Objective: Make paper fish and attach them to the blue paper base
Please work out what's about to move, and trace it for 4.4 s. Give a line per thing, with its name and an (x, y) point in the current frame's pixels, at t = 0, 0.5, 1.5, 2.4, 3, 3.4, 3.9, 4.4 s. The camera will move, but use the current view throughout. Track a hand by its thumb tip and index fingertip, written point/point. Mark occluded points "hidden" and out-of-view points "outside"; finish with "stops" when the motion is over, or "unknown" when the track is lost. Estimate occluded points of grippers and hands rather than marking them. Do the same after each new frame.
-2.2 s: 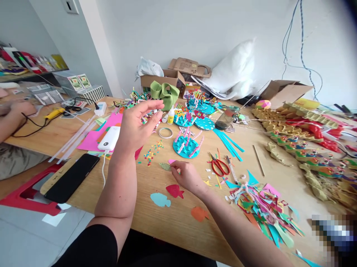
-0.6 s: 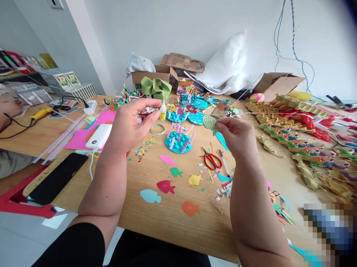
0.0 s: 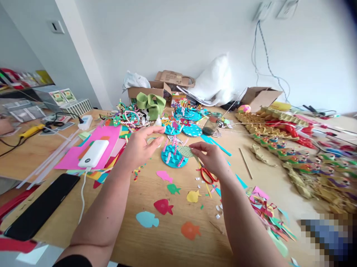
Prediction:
pale green patterned paper fish: (186, 151) (185, 148) (177, 135) stops
left hand: (164, 138)/(166, 130) (183, 143)/(181, 144) (172, 123)/(175, 131) (168, 127)/(174, 130) (171, 125)/(177, 133) (170, 133)/(177, 134) (175, 138)/(177, 134) (176, 137)/(177, 136)
right hand: (193, 149)/(189, 147) (191, 144)/(187, 142) (181, 133)/(182, 135) (185, 137)/(181, 137) (179, 135)/(179, 137) stops

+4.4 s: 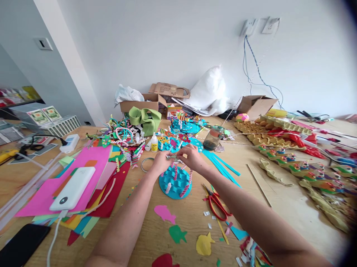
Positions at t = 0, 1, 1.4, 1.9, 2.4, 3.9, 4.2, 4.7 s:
left hand: (174, 159)/(175, 156) (174, 159)/(175, 158) (175, 160)/(175, 157) (174, 160)/(173, 157) (172, 160)/(173, 157) (173, 160)/(169, 148) (172, 154)/(168, 144) (155, 151)/(150, 147)
right hand: (177, 157)/(177, 157) (174, 157)/(176, 159) (174, 156)/(176, 159) (174, 156)/(175, 158) (174, 158)/(174, 158) (174, 153)/(172, 151) (185, 146)/(183, 145) (191, 188)/(187, 185)

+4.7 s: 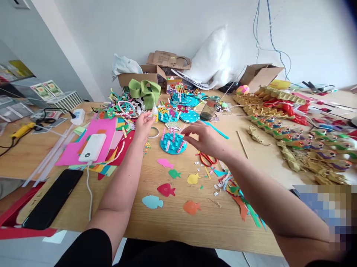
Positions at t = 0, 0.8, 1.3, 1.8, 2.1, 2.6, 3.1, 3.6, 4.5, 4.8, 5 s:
pink striped paper fish: (165, 163) (165, 163) (163, 162) (163, 161) (165, 160) (167, 161) (170, 158) (198, 119) (185, 125) (186, 115) (188, 115)
left hand: (156, 117)/(152, 115) (158, 165)/(161, 163) (158, 164)/(160, 163) (160, 163)/(161, 162) (158, 158)/(161, 161) (164, 160)/(163, 161) (169, 158)/(167, 157) (171, 126)/(170, 123) (179, 117)/(183, 111) (176, 110)/(179, 103) (177, 113)/(182, 106)
right hand: (184, 137)/(181, 136) (171, 167)/(173, 167) (171, 167)/(172, 168) (171, 166)/(172, 167) (173, 163)/(174, 165) (173, 159)/(173, 161) (177, 157)/(177, 159) (203, 121)/(205, 123) (192, 122)/(191, 124) (197, 118)/(191, 116) (196, 116)/(194, 116)

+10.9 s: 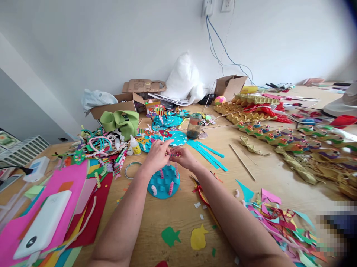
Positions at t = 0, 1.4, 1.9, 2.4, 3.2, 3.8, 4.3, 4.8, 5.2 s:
left hand: (167, 154)/(175, 141) (166, 154)/(173, 142) (165, 153)/(172, 141) (160, 151)/(167, 139) (157, 152)/(164, 140) (171, 155)/(176, 142) (168, 155)/(177, 144) (165, 155)/(174, 145) (165, 156)/(174, 146)
right hand: (167, 158)/(168, 157) (172, 157)/(173, 153) (176, 159)/(176, 154) (179, 161)/(178, 155) (179, 162)/(178, 155) (185, 165)/(178, 151) (176, 163)/(179, 165) (169, 165)/(170, 166) (169, 165)/(170, 166)

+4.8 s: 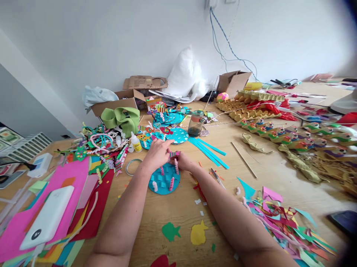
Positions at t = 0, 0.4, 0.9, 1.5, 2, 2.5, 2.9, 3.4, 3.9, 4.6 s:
left hand: (166, 152)/(175, 142) (166, 153)/(175, 143) (164, 153)/(174, 143) (164, 154)/(174, 144) (165, 155)/(175, 144) (166, 155)/(174, 144) (164, 152)/(171, 135) (150, 161)/(150, 139) (138, 205)/(139, 177) outside
right hand: (170, 162)/(171, 164) (170, 163)/(170, 163) (170, 163)/(169, 163) (171, 163)/(170, 164) (173, 158)/(171, 157) (180, 166)/(173, 154) (189, 157)/(180, 144) (262, 100)/(267, 91) (251, 128)/(265, 123) outside

